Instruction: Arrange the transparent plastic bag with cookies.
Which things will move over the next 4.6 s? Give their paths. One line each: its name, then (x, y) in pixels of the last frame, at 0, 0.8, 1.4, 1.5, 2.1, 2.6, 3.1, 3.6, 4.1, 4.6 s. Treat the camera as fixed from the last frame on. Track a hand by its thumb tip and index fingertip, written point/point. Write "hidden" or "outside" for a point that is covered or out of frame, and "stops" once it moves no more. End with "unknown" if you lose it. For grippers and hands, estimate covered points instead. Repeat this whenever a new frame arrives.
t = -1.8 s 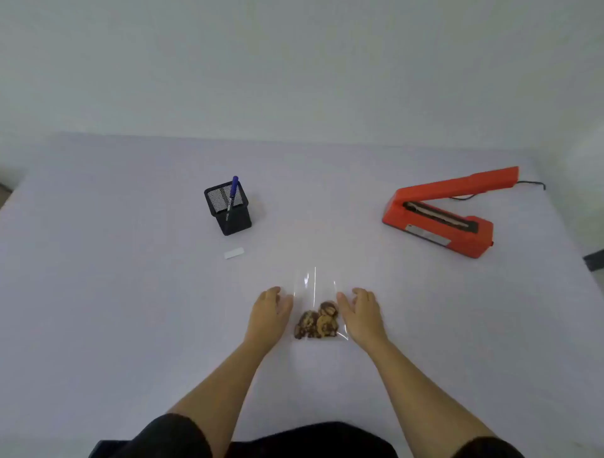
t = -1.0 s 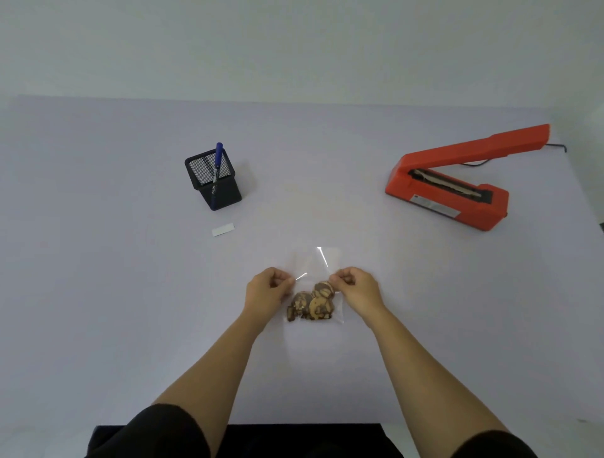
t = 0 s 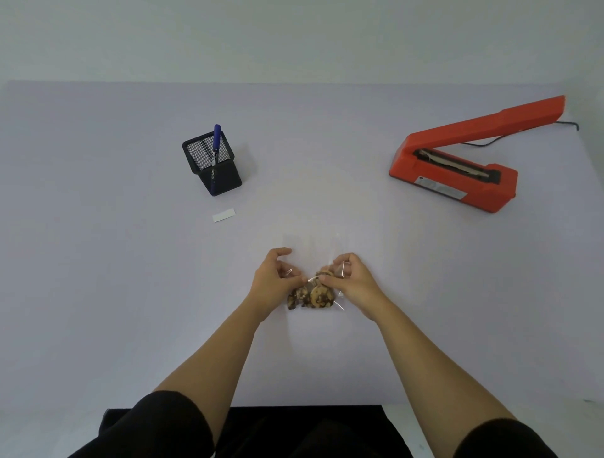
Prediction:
transparent plastic bag with cookies: (312, 281) (314, 284) (317, 286) (316, 286) (315, 294) stops
left hand: (306, 279)/(292, 252) (303, 277)/(301, 276) (311, 280)/(300, 264) (312, 282)/(305, 273) (301, 292)/(303, 285) (290, 281)/(279, 252) (287, 292)/(300, 289) (292, 293)/(306, 290) (290, 294)/(306, 279) (299, 283)/(302, 270)
right hand: (319, 279)/(332, 266) (315, 284)/(331, 254) (316, 281)/(333, 256) (316, 281)/(333, 258) (327, 285)/(326, 273) (328, 273)/(348, 261) (332, 275)/(338, 277) (331, 278)/(321, 278) (330, 277)/(321, 268) (323, 277)/(323, 270)

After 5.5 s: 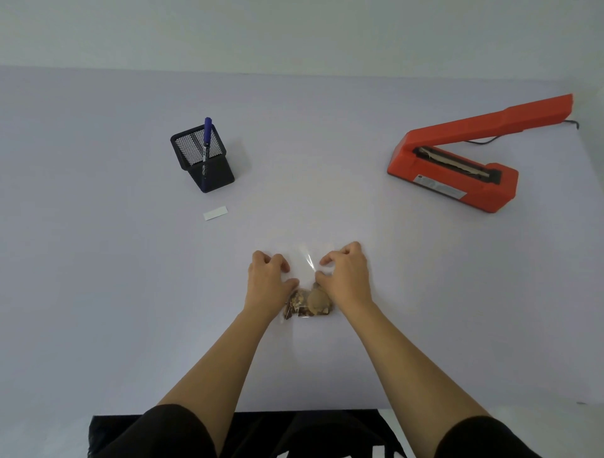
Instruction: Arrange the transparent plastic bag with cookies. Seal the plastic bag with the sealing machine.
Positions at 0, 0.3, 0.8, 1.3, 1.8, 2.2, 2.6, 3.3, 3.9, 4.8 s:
left hand: (292, 277)/(285, 269) (289, 275)/(300, 274) (290, 276)/(296, 273) (294, 278)/(301, 273) (299, 275)/(294, 247) (295, 279)/(302, 271) (297, 277)/(297, 249) (297, 279)/(299, 254) (297, 276)/(298, 252) (301, 274)/(290, 236)
right hand: (322, 271)/(323, 264) (320, 270)/(316, 270) (333, 265)/(328, 264) (317, 271)/(312, 269) (315, 272)/(320, 250) (318, 271)/(314, 266) (321, 268)/(318, 258) (324, 267)/(321, 252) (326, 267)/(322, 253) (330, 252)/(327, 242)

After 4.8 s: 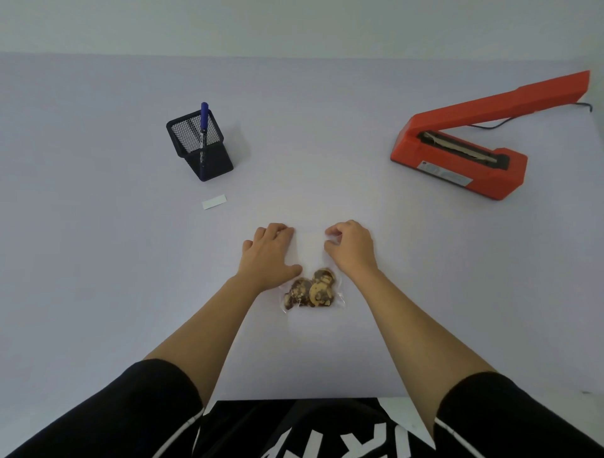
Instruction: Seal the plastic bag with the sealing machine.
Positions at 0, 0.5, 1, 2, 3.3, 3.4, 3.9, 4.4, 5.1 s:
transparent plastic bag with cookies: (311, 278) (312, 281) (312, 281) (312, 281) (312, 281) (312, 281) (307, 279) (310, 273) (421, 242)
red heat sealing machine: (461, 158) (461, 158) (461, 158) (460, 188) (456, 192) stops
left hand: (301, 263)/(290, 225) (315, 221)/(306, 183) (415, 165)/(398, 136) (427, 166)/(412, 154) (295, 209)/(276, 199) (289, 227)/(268, 217) (291, 260)/(269, 252) (300, 251)/(296, 256) (420, 212)/(418, 217)
right hand: (331, 241)/(328, 231) (350, 218)/(356, 205) (474, 192)/(509, 180) (490, 228)/(515, 208) (361, 236)/(376, 221) (344, 239)/(364, 228) (320, 255)/(338, 242) (333, 252)/(336, 253) (463, 229)/(462, 231)

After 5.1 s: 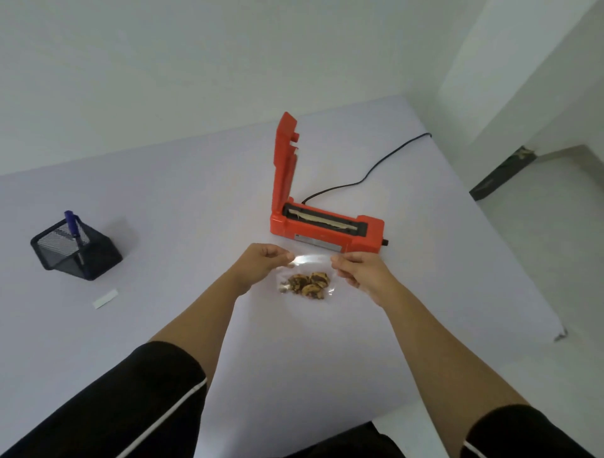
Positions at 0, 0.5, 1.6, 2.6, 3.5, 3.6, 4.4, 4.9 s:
transparent plastic bag with cookies: (307, 278) (319, 265) (324, 253) (319, 254) stops
left hand: (293, 254)/(294, 258) (304, 240)/(303, 247) (303, 230)/(307, 238) (303, 231)/(304, 240) (302, 232)/(305, 238) (303, 231)/(305, 237) (316, 243)/(312, 252) (316, 243)/(312, 255)
right hand: (332, 259)/(332, 260) (349, 247)/(346, 247) (352, 241)/(365, 247) (327, 138)/(317, 113) (363, 194)/(359, 180) (367, 207)/(364, 189) (363, 222)/(367, 198) (364, 223)/(367, 198)

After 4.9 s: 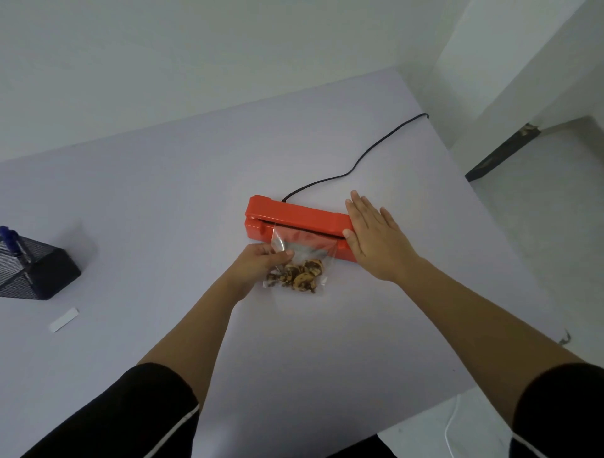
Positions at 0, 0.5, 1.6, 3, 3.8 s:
left hand: (294, 252)/(290, 265) (295, 251)/(290, 266) (295, 251)/(288, 264) (277, 229)/(274, 231) (284, 226)/(278, 231)
right hand: (348, 229)/(351, 198) (348, 228)/(352, 198) (345, 230)/(349, 196) (345, 259)/(356, 205) (345, 255)/(357, 202)

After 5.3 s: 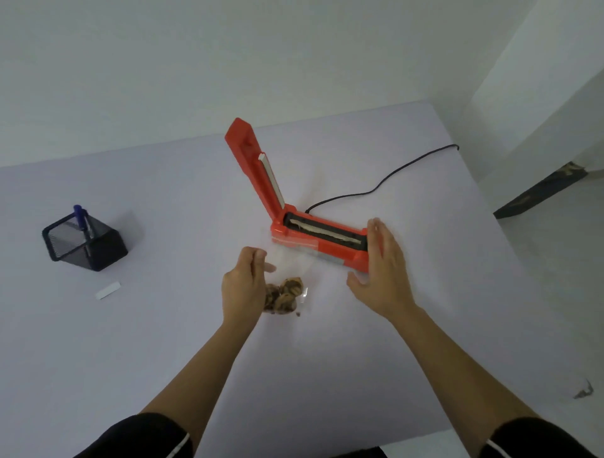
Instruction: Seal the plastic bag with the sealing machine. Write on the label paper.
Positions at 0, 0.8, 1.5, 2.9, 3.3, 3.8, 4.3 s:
transparent plastic bag with cookies: (286, 282) (203, 345) (198, 353) stops
blue marker pen: (84, 227) (84, 227) (84, 227) (50, 190) (96, 185) (101, 219) (109, 220)
small blue marker cap: hidden hidden hidden (20, 232) (59, 227) (68, 257) (55, 325)
left hand: (258, 250)/(264, 258) (165, 323)/(164, 341) (62, 310)/(72, 312) (24, 234)/(35, 234) (48, 230)/(61, 233) (54, 262)/(69, 270) (46, 331)/(56, 330)
right hand: (347, 271)/(369, 223) (217, 327)/(222, 325) (141, 276)/(145, 268) (8, 159)/(15, 143) (58, 172)/(61, 205) (79, 210)/(68, 236) (60, 216)/(72, 237)

